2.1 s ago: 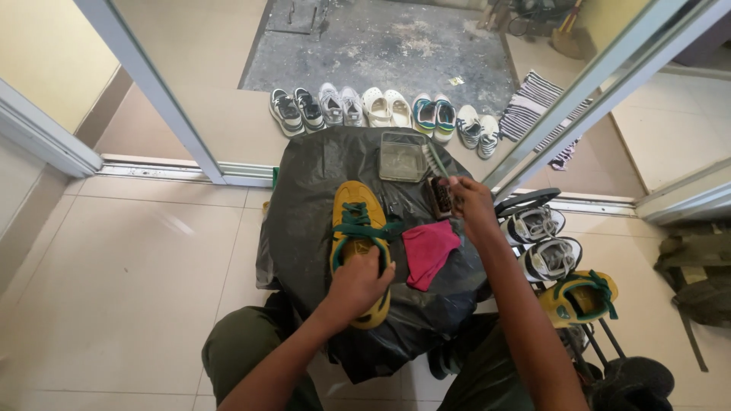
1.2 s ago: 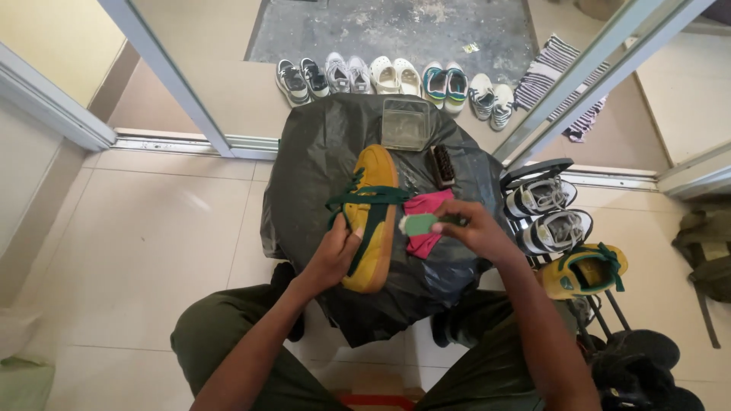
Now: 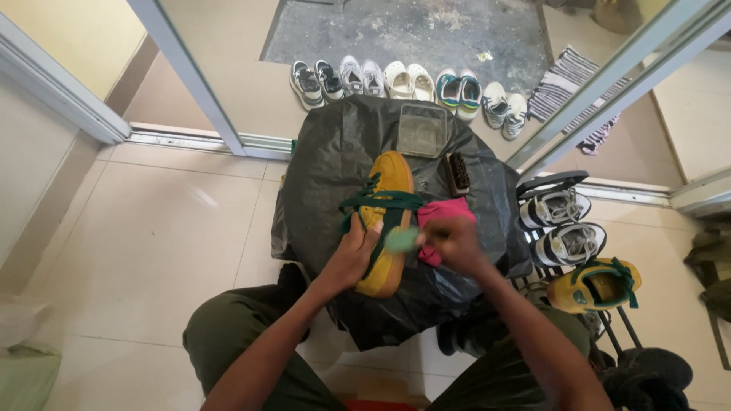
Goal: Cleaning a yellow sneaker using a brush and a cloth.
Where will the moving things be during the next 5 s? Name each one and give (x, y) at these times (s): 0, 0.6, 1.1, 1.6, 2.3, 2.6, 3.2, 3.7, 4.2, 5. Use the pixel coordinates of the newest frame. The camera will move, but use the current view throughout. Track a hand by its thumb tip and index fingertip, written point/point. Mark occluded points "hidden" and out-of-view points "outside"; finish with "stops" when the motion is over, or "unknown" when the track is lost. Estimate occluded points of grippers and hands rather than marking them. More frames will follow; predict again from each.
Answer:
green scrub brush: (408, 240) (395, 274) (401, 267) (419, 226) (400, 267) (400, 266) (398, 280) (407, 261) (418, 213) (423, 200)
right hand: (418, 238)/(421, 239) (398, 268)/(410, 271) (437, 269)/(416, 260) (423, 225)/(432, 226) (410, 255)/(418, 261) (406, 264)/(416, 267) (399, 275)/(413, 273) (408, 258)/(422, 256) (421, 214)/(426, 218) (428, 205)/(432, 210)

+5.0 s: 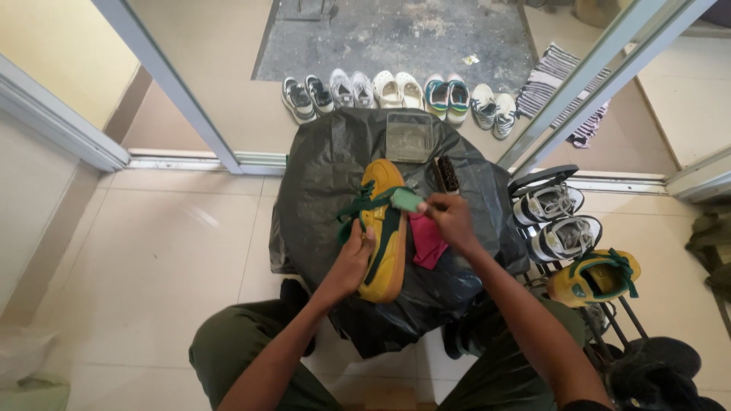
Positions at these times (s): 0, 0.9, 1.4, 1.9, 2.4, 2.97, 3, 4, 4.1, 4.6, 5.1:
green scrub brush: (412, 203) (403, 227) (407, 233) (410, 234) (413, 226) (416, 206) (416, 204) (424, 184) (407, 189) (385, 173) (338, 163)
left hand: (372, 224)/(356, 217) (378, 233)/(368, 218) (378, 221)/(383, 220) (383, 213)/(389, 243) (376, 214)/(388, 232) (377, 216)/(386, 221) (378, 217)/(386, 221) (376, 223)/(385, 240) (377, 224)/(382, 248) (388, 220)/(377, 253) (393, 224)/(389, 248)
right hand: (418, 208)/(422, 213) (409, 226)/(412, 227) (413, 231)/(417, 231) (426, 227)/(423, 233) (422, 226)/(421, 228) (422, 213)/(422, 217) (422, 207)/(424, 212) (424, 207)/(431, 201) (410, 201)/(403, 176) (396, 182)/(392, 164) (356, 169)/(341, 144)

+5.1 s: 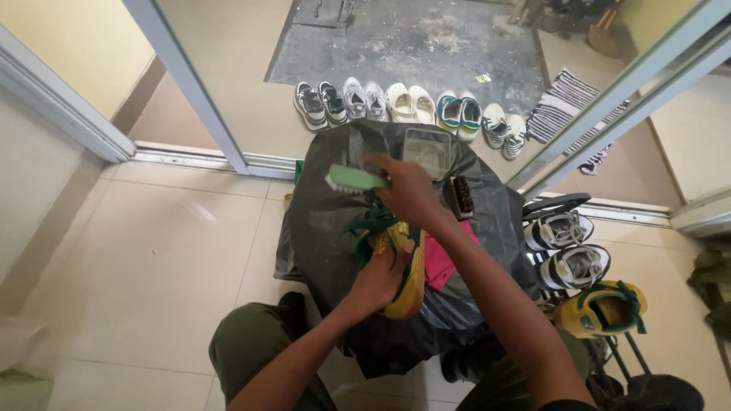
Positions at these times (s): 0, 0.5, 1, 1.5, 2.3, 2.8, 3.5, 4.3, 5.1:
green scrub brush: (360, 179) (409, 210) (385, 167) (443, 152) (440, 152) (440, 153) (447, 157) (435, 219) (428, 255)
left hand: (411, 246)/(403, 270) (410, 241)/(401, 270) (416, 248)/(408, 267) (423, 255)/(412, 268) (421, 256)/(406, 270) (424, 253)/(408, 274) (412, 248)/(405, 272) (401, 249)/(401, 270) (431, 280)/(408, 236)
right hand: (377, 187)/(365, 161) (412, 220)/(404, 203) (382, 191)/(388, 176) (452, 169)/(453, 158) (450, 164)/(449, 157) (452, 168)/(450, 164) (460, 176)/(457, 165) (450, 229)/(444, 220) (435, 258)/(436, 245)

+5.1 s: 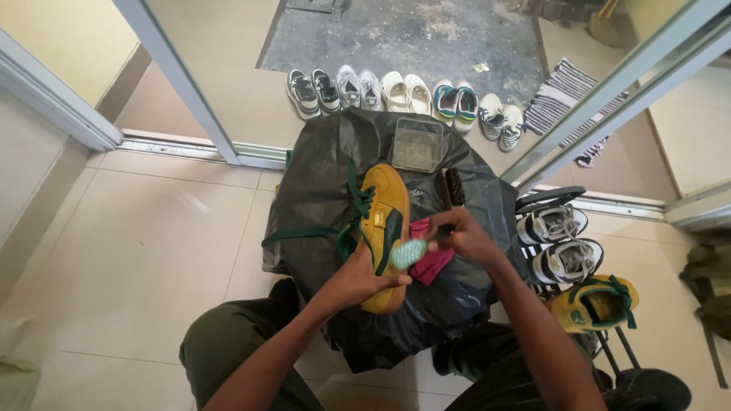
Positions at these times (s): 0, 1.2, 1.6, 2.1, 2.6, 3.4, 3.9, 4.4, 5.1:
green scrub brush: (416, 249) (430, 207) (421, 208) (413, 231) (404, 232) (408, 219) (404, 238) (409, 218) (407, 226)
left hand: (415, 275)/(394, 230) (407, 273)/(392, 232) (409, 275)/(394, 230) (408, 276)/(397, 232) (423, 272)/(400, 265) (414, 279)/(399, 234) (416, 277)/(402, 232) (413, 281)/(396, 237) (410, 282)/(397, 240)
right hand: (423, 252)/(423, 239) (439, 215)/(441, 206) (432, 219)/(435, 210) (426, 237)/(428, 229) (411, 239)/(414, 229) (416, 223)/(420, 216) (408, 237)/(415, 231) (421, 223)/(422, 216) (415, 230)/(421, 224)

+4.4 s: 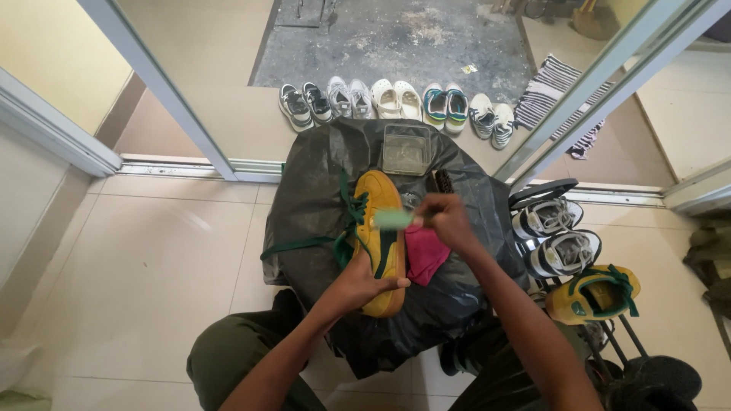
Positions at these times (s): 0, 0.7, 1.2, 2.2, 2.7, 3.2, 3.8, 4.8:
green scrub brush: (400, 219) (398, 227) (407, 209) (406, 192) (409, 193) (412, 216) (408, 250) (437, 159)
right hand: (412, 223)/(412, 217) (406, 230)/(411, 224) (414, 214)/(421, 209) (413, 198)/(425, 199) (415, 200)/(424, 194) (420, 220)/(425, 213) (416, 249)/(417, 237) (450, 182)/(453, 166)

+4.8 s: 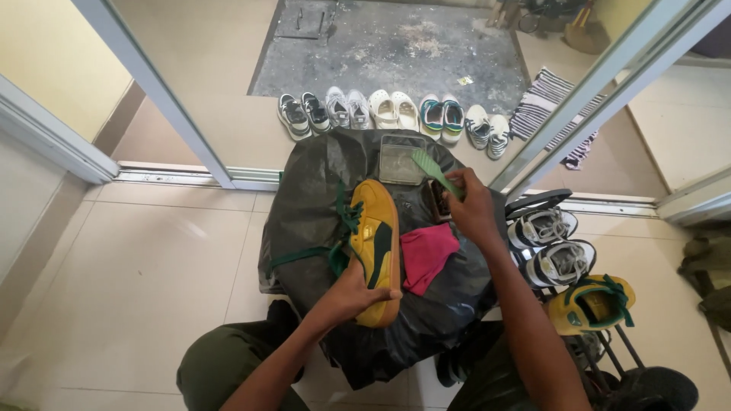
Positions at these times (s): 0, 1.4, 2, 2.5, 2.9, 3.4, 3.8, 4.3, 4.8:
green scrub brush: (433, 170) (420, 157) (413, 163) (419, 162) (404, 231) (396, 236) (393, 240) (407, 258) (410, 255)
left hand: (398, 293)/(373, 247) (398, 292)/(377, 248) (396, 291)/(376, 250) (397, 282)/(378, 245) (400, 296)/(372, 248) (398, 308)/(375, 250) stops
right hand: (445, 193)/(448, 177) (434, 170)/(429, 160) (424, 180)/(421, 170) (426, 175)/(429, 170) (413, 234)/(410, 227) (403, 240)/(408, 234) (397, 239)/(402, 233) (418, 257)/(420, 249) (415, 256)/(419, 247)

